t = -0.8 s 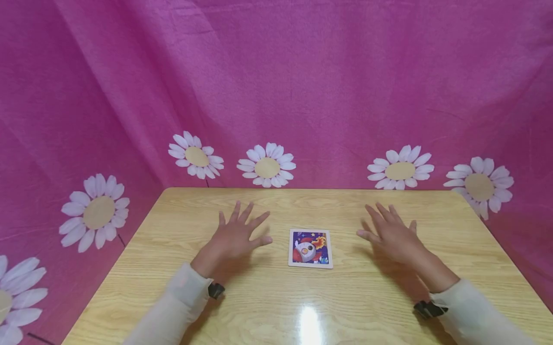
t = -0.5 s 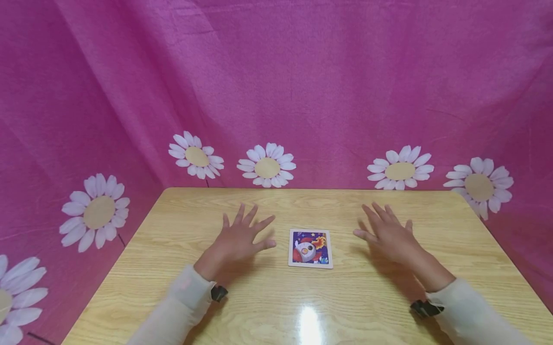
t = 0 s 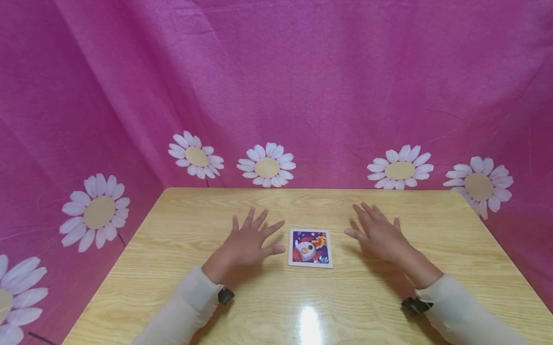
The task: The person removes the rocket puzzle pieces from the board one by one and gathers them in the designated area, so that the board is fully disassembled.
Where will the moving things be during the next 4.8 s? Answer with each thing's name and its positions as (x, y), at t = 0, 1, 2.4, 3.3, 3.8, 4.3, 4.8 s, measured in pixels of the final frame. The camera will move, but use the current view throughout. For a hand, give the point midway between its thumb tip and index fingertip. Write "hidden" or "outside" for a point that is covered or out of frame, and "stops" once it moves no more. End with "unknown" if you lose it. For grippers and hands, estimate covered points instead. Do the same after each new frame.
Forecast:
left hand: (287, 232) (304, 249) unknown
right hand: (350, 215) (336, 215) (315, 223) (306, 228) stops

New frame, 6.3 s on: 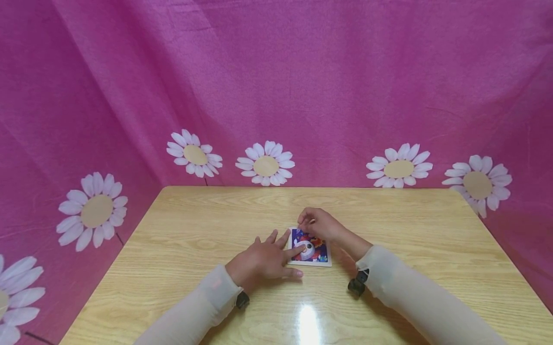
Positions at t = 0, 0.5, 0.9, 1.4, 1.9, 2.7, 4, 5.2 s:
purple corner puzzle piece: (298, 234) (298, 234) (298, 234) (299, 233) (304, 231) (318, 228) (342, 228) (345, 231)
right hand: (303, 224) (303, 227) (303, 226) (303, 225) (308, 224) (322, 220) (345, 221) (349, 223)

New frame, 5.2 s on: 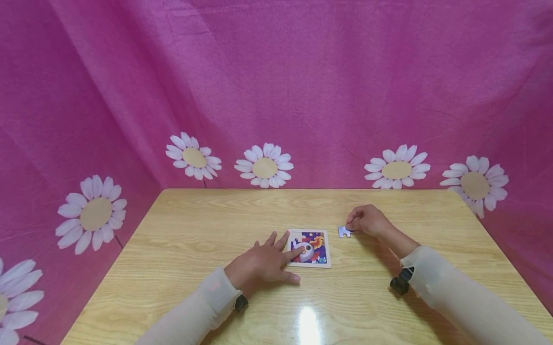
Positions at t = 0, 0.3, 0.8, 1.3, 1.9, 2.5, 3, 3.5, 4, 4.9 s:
right hand: (348, 224) (348, 224) (348, 224) (347, 224) (347, 223) (341, 222) (335, 222) (327, 224) (319, 225) (314, 229)

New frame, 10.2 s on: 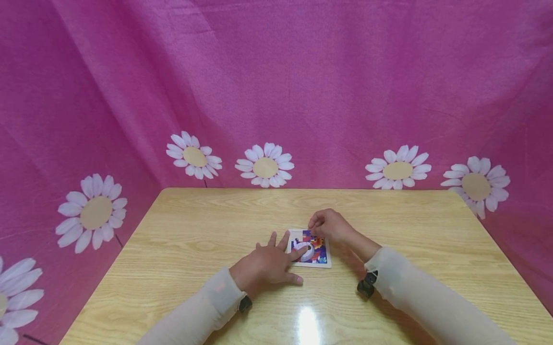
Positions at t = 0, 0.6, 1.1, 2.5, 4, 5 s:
purple and red edge puzzle piece: (308, 235) (310, 234) (314, 232) (339, 230) (361, 232) (361, 231)
right hand: (313, 228) (314, 227) (318, 225) (341, 220) (363, 225) (364, 225)

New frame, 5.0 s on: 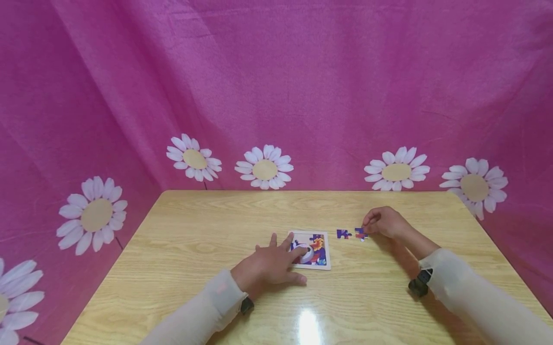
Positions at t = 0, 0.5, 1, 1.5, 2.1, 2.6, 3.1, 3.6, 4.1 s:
right hand: (363, 227) (364, 226) (364, 225) (362, 224) (351, 223) (340, 224) (331, 226) (324, 232) (322, 233)

